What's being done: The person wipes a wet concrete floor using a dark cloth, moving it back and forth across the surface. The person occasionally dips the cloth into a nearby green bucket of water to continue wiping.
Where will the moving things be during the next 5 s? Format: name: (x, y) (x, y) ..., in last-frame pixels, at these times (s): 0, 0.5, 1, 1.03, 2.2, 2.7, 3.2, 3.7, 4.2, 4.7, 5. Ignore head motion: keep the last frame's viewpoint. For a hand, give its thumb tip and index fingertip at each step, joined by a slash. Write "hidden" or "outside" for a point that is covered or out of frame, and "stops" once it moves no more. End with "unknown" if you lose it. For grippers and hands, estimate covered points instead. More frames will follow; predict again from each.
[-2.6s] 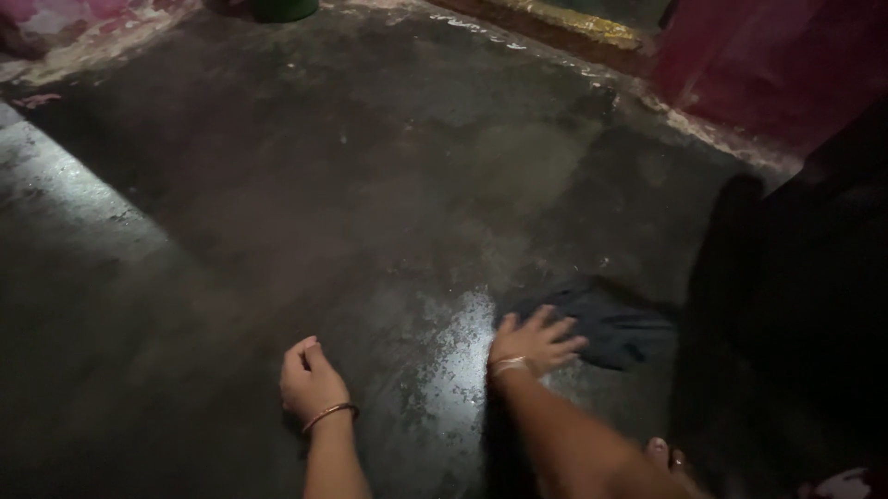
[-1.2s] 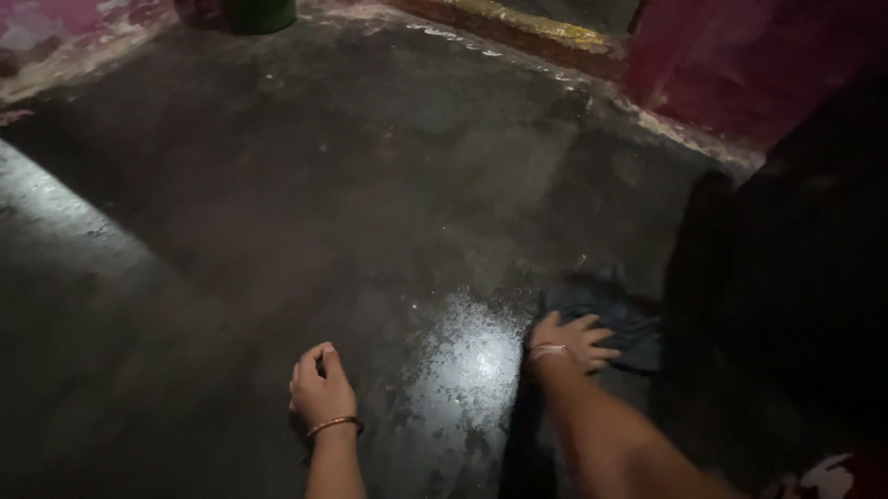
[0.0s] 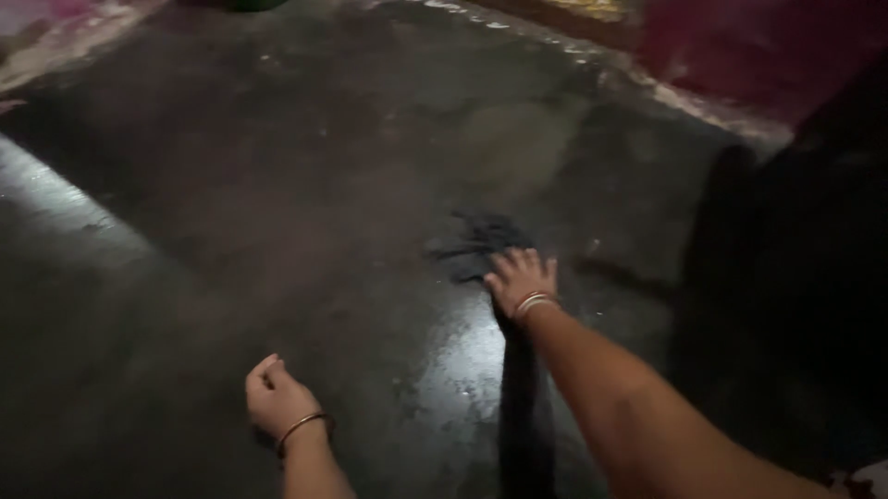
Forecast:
dark blue cloth: (488, 249) (604, 305) (330, 408) (314, 424) (519, 333) (412, 244) (247, 387) (270, 434) (430, 322) (342, 406) (271, 436)
left hand: (268, 367)/(273, 361) (266, 365)/(271, 356) (142, 470)/(147, 459) (129, 475)/(136, 465) (578, 359)/(599, 346) (420, 251)/(399, 219) (266, 385)/(211, 402) (334, 401)/(314, 419) (475, 347)/(458, 330) (331, 441)/(326, 421) (264, 445)/(238, 457)
right hand: (490, 278)/(499, 255) (537, 307)/(557, 292) (294, 479)/(284, 455) (276, 483)/(270, 456) (552, 208)/(550, 205) (510, 227)/(508, 224) (446, 359)/(449, 303) (455, 373)/(458, 291) (491, 303)/(476, 285) (475, 319)/(515, 277) (468, 324)/(519, 279)

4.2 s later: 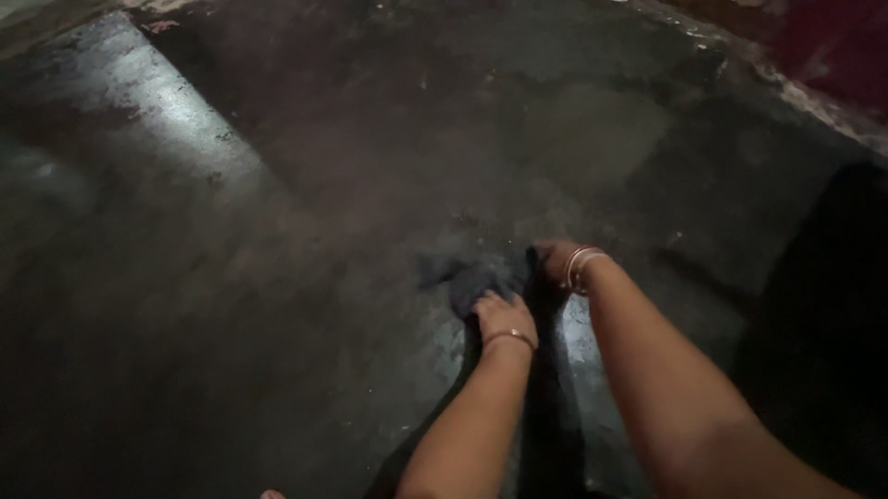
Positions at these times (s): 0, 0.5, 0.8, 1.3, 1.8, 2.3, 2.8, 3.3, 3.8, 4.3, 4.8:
dark blue cloth: (479, 281) (380, 340) (311, 353) (330, 257) (528, 273) (433, 293) (146, 411) (322, 350) (391, 331) (78, 482) (183, 293)
left hand: (520, 315)/(505, 296) (364, 370)/(363, 351) (304, 359)/(280, 363) (389, 246)/(345, 241) (546, 331)/(554, 301) (426, 342)/(423, 312) (200, 400)/(153, 412) (408, 373)/(372, 351) (409, 372)/(407, 339) (138, 448)/(91, 467) (259, 272)/(230, 268)
right hand: (545, 276)/(532, 255) (526, 287)/(577, 254) (517, 291)/(580, 258) (522, 268)/(568, 261) (589, 217)/(627, 223) (440, 302)/(479, 263) (415, 356)/(455, 284) (420, 310)/(453, 271) (427, 296)/(458, 268) (374, 331)/(441, 278) (374, 339)/(439, 285)

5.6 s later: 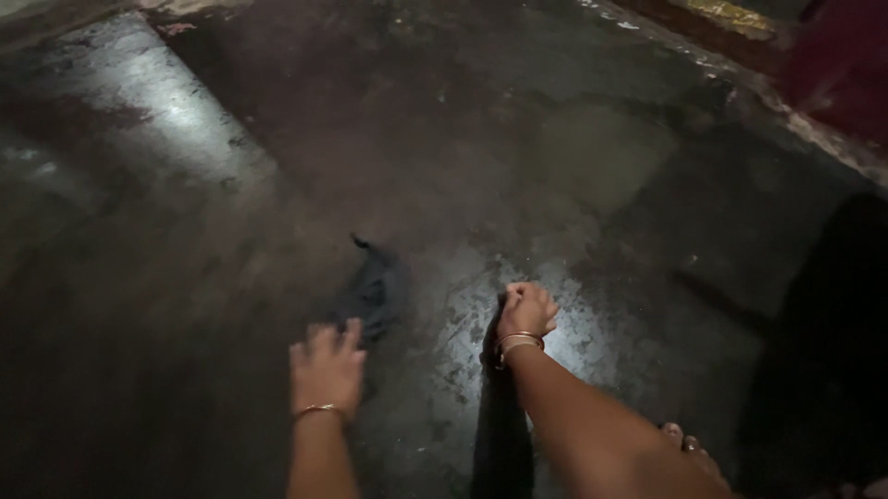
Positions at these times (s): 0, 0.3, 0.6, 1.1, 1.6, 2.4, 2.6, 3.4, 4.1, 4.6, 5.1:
dark blue cloth: (368, 294) (267, 291) (447, 211) (521, 275) (256, 355) (428, 241) (503, 259) (196, 354) (382, 317) (253, 303) outside
left hand: (361, 354)/(352, 320) (309, 292)/(269, 284) (484, 253)/(465, 222) (509, 318)/(515, 288) (279, 387)/(247, 377) (469, 285)/(452, 255) (527, 320)/(518, 288) (214, 394)/(186, 382) (439, 369)/(428, 349) (289, 329)/(273, 307) (150, 408)/(73, 479)
right hand: (507, 289)/(507, 289) (542, 267)/(543, 269) (577, 246)/(576, 250) (554, 239)/(549, 254) (483, 294)/(488, 296) (530, 245)/(534, 248) (535, 236)/(539, 240) (416, 278)/(422, 278) (414, 273)/(422, 274) (402, 279)/(408, 275) (446, 293)/(452, 291)

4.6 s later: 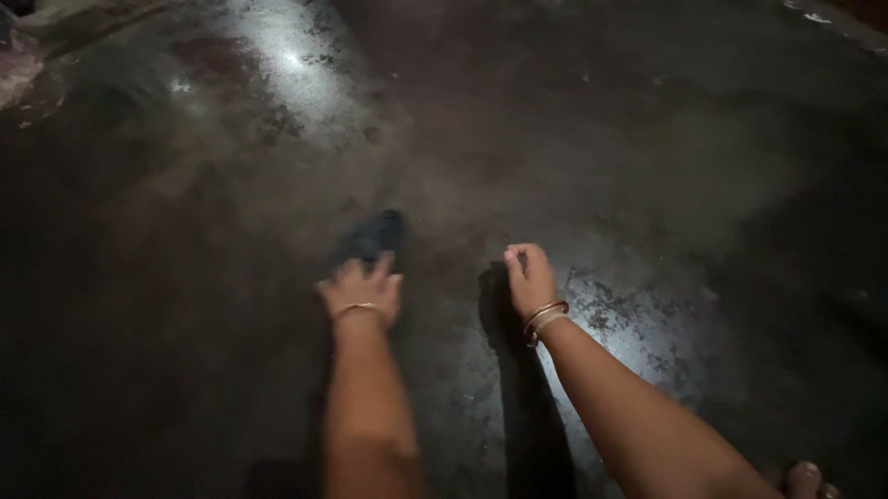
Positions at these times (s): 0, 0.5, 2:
dark blue cloth: (368, 245) (201, 399) (399, 265)
left hand: (397, 278)/(383, 253) (264, 321)/(197, 366) (424, 323)/(397, 282)
right hand: (511, 252)/(516, 250) (552, 275)/(556, 274) (600, 289)/(602, 292)

